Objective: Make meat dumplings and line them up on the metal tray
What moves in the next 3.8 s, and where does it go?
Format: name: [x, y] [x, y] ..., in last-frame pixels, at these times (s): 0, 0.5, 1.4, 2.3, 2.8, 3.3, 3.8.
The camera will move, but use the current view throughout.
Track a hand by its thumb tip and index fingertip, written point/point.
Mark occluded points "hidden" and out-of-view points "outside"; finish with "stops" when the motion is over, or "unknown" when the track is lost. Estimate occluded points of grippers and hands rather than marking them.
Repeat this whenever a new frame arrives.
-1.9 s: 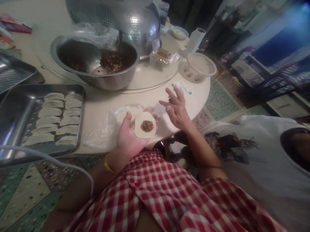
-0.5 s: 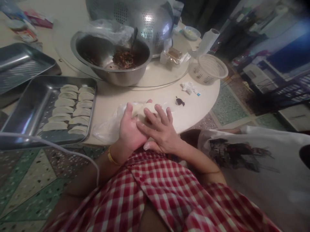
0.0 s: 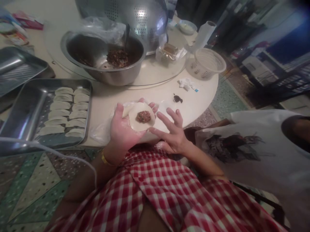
dumpling wrapper with meat filling: [142, 117] [142, 117] [146, 119] [151, 125] [153, 131] stops
left hand: [122, 103]/[145, 99] [122, 102]/[144, 100] [128, 103]/[149, 103] [144, 109]/[160, 110] [155, 121]/[162, 121] [155, 130]/[159, 128] [157, 127]/[161, 126]
right hand: [151, 147]/[145, 130] [158, 141]/[152, 130] [158, 138]/[153, 133] [156, 136]/[156, 136] [158, 131]/[156, 131] [158, 130]/[157, 129] [157, 129]/[154, 123]

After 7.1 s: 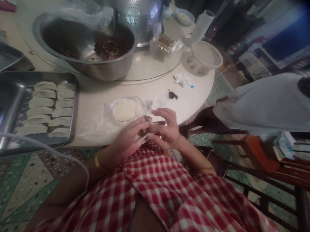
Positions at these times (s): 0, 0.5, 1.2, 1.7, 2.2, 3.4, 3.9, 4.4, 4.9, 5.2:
right hand: [150, 136]/[150, 131] [154, 136]/[154, 134] [152, 136]/[150, 130] [150, 138]/[148, 133] [155, 140]/[152, 137] [149, 141]/[148, 136] [151, 139]/[151, 136] [152, 129]/[154, 127] [150, 128]/[151, 118] [147, 128]/[142, 123]

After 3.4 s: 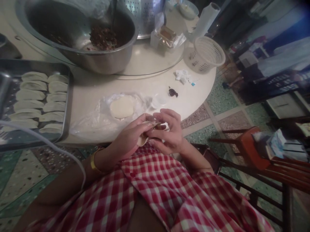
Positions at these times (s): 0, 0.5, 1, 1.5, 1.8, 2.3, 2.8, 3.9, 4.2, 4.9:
dumpling wrapper with meat filling: [149, 132] [148, 131] [148, 130] [148, 129] [145, 130] [142, 126] [139, 125] [137, 126] [137, 125] [131, 128]
left hand: [155, 124]/[157, 122] [153, 124]/[153, 121] [154, 121]/[153, 124] [153, 120]/[150, 117] [152, 121]/[151, 113] [137, 121]/[137, 120] [135, 124]/[136, 124] [132, 121]/[137, 123] [132, 122]/[135, 119] [127, 123]/[130, 127]
right hand: [149, 140]/[147, 135] [150, 138]/[150, 135] [151, 127]/[154, 125] [149, 126]/[150, 116] [147, 126]/[141, 121] [150, 123]/[142, 121] [144, 118]/[139, 118] [141, 122]/[138, 121] [143, 122]/[137, 120] [138, 124]/[132, 122]

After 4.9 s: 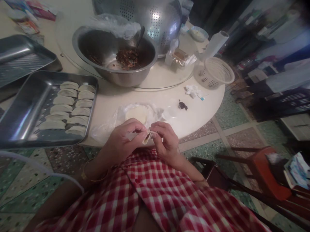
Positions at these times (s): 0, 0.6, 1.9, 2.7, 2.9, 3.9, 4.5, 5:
dumpling wrapper with meat filling: [147, 137] [146, 138] [146, 135] [145, 135] [145, 134] [141, 135] [139, 136] [138, 137]
left hand: [144, 132]/[146, 136] [143, 131]/[145, 127] [141, 131]/[142, 133] [143, 131]/[143, 133] [142, 130]/[142, 130] [136, 131]/[139, 129] [138, 134]/[137, 138] [139, 138]/[138, 135]
right hand: [154, 134]/[149, 131] [152, 135]/[147, 133] [152, 132]/[150, 130] [150, 134]/[148, 132] [149, 135]/[146, 132] [149, 131]/[145, 128] [146, 134]/[141, 132] [144, 136]/[141, 133]

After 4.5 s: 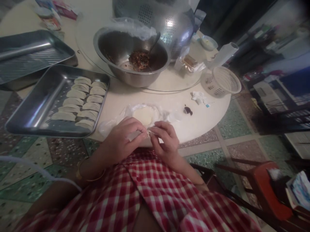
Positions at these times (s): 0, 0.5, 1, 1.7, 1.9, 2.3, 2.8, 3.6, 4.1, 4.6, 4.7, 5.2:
dumpling wrapper with meat filling: [146, 135] [145, 136] [145, 135] [145, 131] [149, 132] [148, 131] [152, 126] [163, 124] [159, 125] [158, 125] [158, 125] [158, 128]
left hand: [145, 133]/[145, 136] [146, 137]/[145, 134] [142, 134]/[145, 131] [141, 131]/[143, 129] [141, 132]/[143, 134] [142, 129]/[144, 129] [155, 129]/[158, 124] [163, 128]/[159, 125] [162, 127]/[159, 124] [155, 122]/[154, 122] [155, 123]/[155, 123] [160, 130]/[159, 128]
right hand: [153, 134]/[149, 131] [151, 135]/[149, 132] [150, 137]/[145, 134] [152, 135]/[148, 126] [148, 136]/[145, 125] [147, 134]/[145, 121] [154, 131]/[154, 113] [172, 123]/[170, 126] [169, 123]/[164, 130] [173, 126]/[169, 127] [171, 128]/[167, 129] [170, 125]/[167, 129]

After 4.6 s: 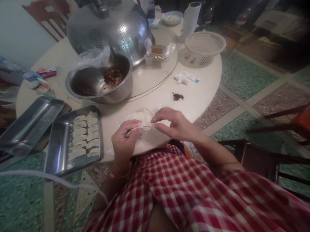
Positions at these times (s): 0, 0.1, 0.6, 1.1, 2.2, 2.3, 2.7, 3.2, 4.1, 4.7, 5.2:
dumpling wrapper with meat filling: [142, 129] [142, 129] [145, 131] [145, 130] [147, 131] [148, 131] [148, 131] [147, 130] [148, 130] [150, 130] [151, 130]
left hand: [139, 127]/[140, 128] [140, 128]/[140, 128] [148, 131]/[147, 131] [148, 130]/[147, 125] [147, 132]/[148, 129] [148, 132]/[150, 128] [149, 131]/[148, 127] [148, 129]/[149, 128] [148, 129]/[150, 128] [151, 131]/[153, 128] [152, 130]/[154, 127]
right hand: [154, 124]/[152, 126] [154, 127]/[152, 129] [154, 124]/[154, 128] [152, 128]/[150, 133] [157, 128]/[156, 131] [158, 126]/[156, 130] [154, 125]/[153, 131] [154, 132]/[152, 128] [158, 133]/[155, 133] [159, 129]/[157, 129] [159, 129]/[158, 129]

